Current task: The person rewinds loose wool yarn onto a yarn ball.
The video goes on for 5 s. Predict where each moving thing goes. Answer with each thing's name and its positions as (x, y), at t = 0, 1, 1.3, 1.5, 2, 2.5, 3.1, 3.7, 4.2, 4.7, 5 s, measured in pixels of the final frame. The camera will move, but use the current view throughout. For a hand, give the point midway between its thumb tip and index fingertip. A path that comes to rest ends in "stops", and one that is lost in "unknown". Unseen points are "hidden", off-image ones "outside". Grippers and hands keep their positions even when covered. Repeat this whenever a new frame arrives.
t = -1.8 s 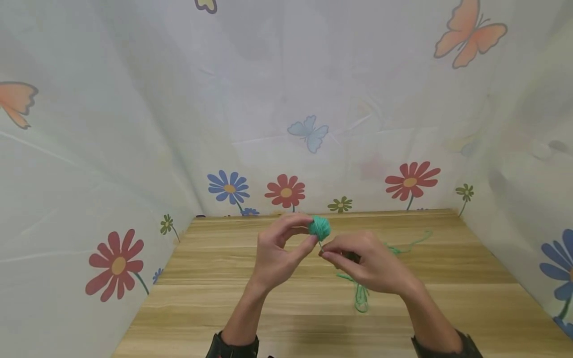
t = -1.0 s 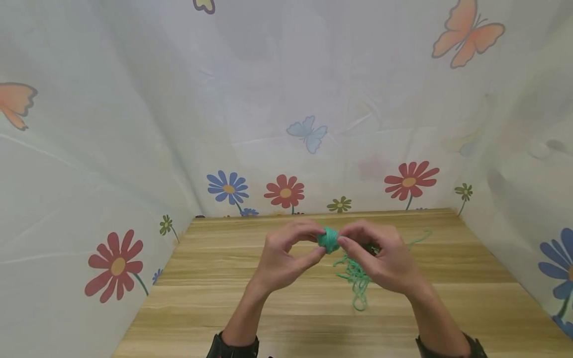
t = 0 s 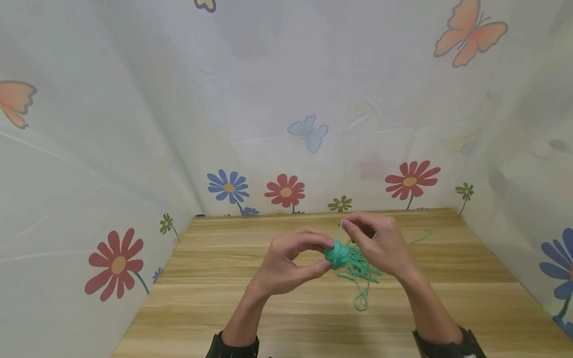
green yarn ball with loose trailing yarn: (338, 256) (322, 230) (328, 237) (333, 247) (339, 259) (333, 250) (322, 231) (332, 250) (329, 241) (326, 242) (325, 240)
left hand: (333, 253) (322, 230) (328, 238) (333, 247) (336, 258) (329, 248) (321, 232) (330, 248) (327, 239) stops
right hand: (343, 226) (337, 256) (342, 254) (343, 250) (343, 243) (335, 240) (334, 262) (341, 247) (338, 236) stops

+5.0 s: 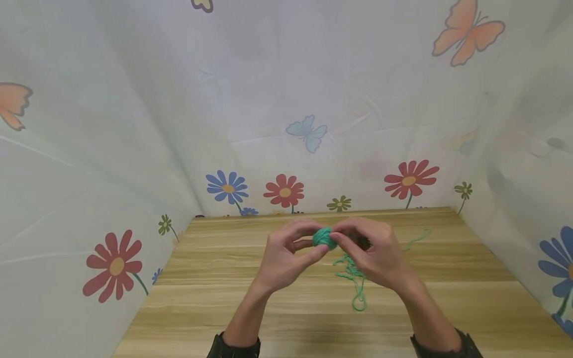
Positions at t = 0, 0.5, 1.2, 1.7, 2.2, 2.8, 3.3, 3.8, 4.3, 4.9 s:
green yarn ball with loose trailing yarn: (324, 240) (325, 241) (326, 240) (318, 229) (325, 236) (332, 251) (330, 248) (320, 232) (319, 229) (329, 244)
left hand: (329, 238) (329, 240) (326, 238) (318, 229) (326, 236) (331, 250) (327, 247) (319, 232) (320, 230) (331, 244)
right hand: (335, 237) (337, 236) (334, 232) (326, 255) (335, 256) (340, 240) (341, 227) (327, 251) (333, 261) (343, 241)

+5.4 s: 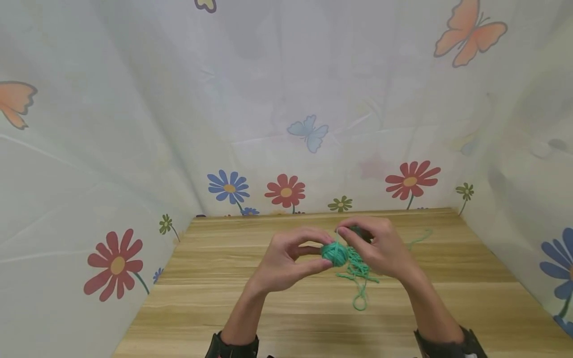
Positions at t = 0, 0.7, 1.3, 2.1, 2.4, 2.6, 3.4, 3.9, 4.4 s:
green yarn ball with loose trailing yarn: (335, 254) (322, 233) (321, 228) (333, 250) (335, 251) (334, 251) (317, 227) (320, 228) (326, 236)
left hand: (332, 252) (321, 234) (322, 230) (333, 248) (333, 250) (331, 249) (317, 228) (320, 230) (328, 237)
right hand: (342, 233) (330, 257) (336, 267) (341, 240) (340, 235) (343, 228) (327, 257) (335, 263) (340, 247)

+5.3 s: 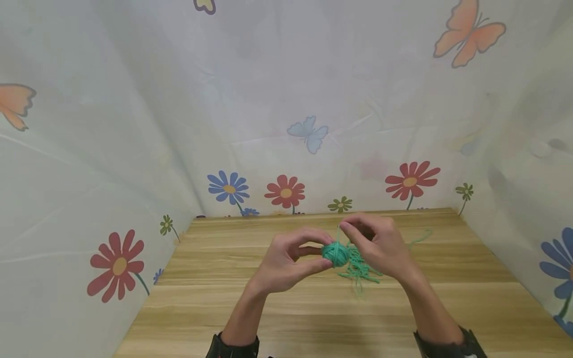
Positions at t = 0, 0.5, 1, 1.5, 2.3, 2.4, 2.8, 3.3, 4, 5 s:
green yarn ball with loose trailing yarn: (336, 254) (327, 238) (323, 231) (327, 236) (336, 252) (336, 253) (333, 247) (321, 231) (325, 236) (337, 255)
left hand: (333, 252) (326, 239) (322, 232) (328, 237) (333, 251) (333, 251) (329, 247) (320, 232) (326, 236) (334, 254)
right hand: (344, 229) (334, 247) (334, 261) (339, 252) (344, 235) (345, 233) (337, 234) (329, 254) (338, 253) (344, 234)

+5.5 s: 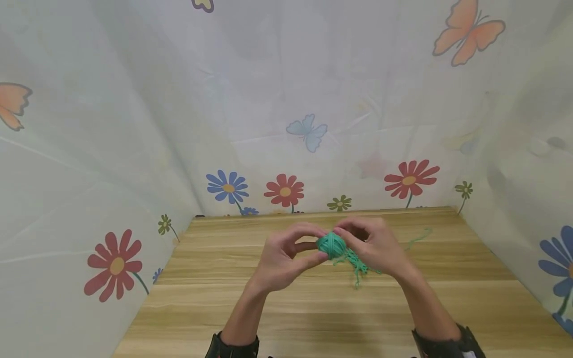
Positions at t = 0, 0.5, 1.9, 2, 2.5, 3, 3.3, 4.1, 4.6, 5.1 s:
green yarn ball with loose trailing yarn: (332, 245) (321, 230) (334, 247) (334, 248) (336, 252) (328, 241) (322, 232) (328, 239) (336, 250) (335, 250)
left hand: (329, 245) (320, 231) (332, 247) (332, 247) (332, 251) (326, 240) (320, 233) (329, 241) (331, 249) (330, 249)
right hand: (336, 233) (328, 257) (342, 240) (342, 238) (344, 228) (333, 245) (328, 259) (342, 247) (345, 238) (340, 232)

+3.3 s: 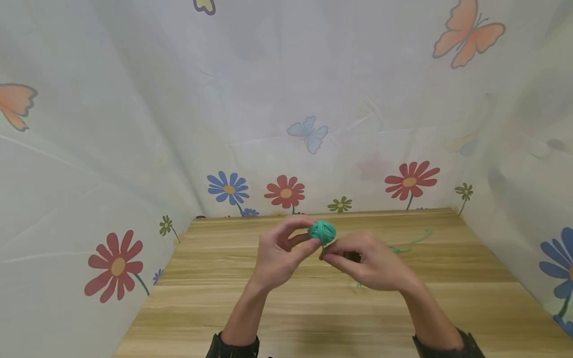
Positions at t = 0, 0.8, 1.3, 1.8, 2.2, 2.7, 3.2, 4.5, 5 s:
green yarn ball with loose trailing yarn: (322, 233) (329, 240) (336, 251) (336, 251) (327, 239) (322, 231) (329, 238) (335, 250) (324, 234)
left hand: (321, 234) (330, 242) (332, 250) (331, 250) (325, 239) (320, 232) (328, 239) (330, 248) (322, 233)
right hand: (329, 260) (342, 248) (345, 239) (341, 233) (333, 246) (333, 260) (341, 252) (341, 229) (331, 249)

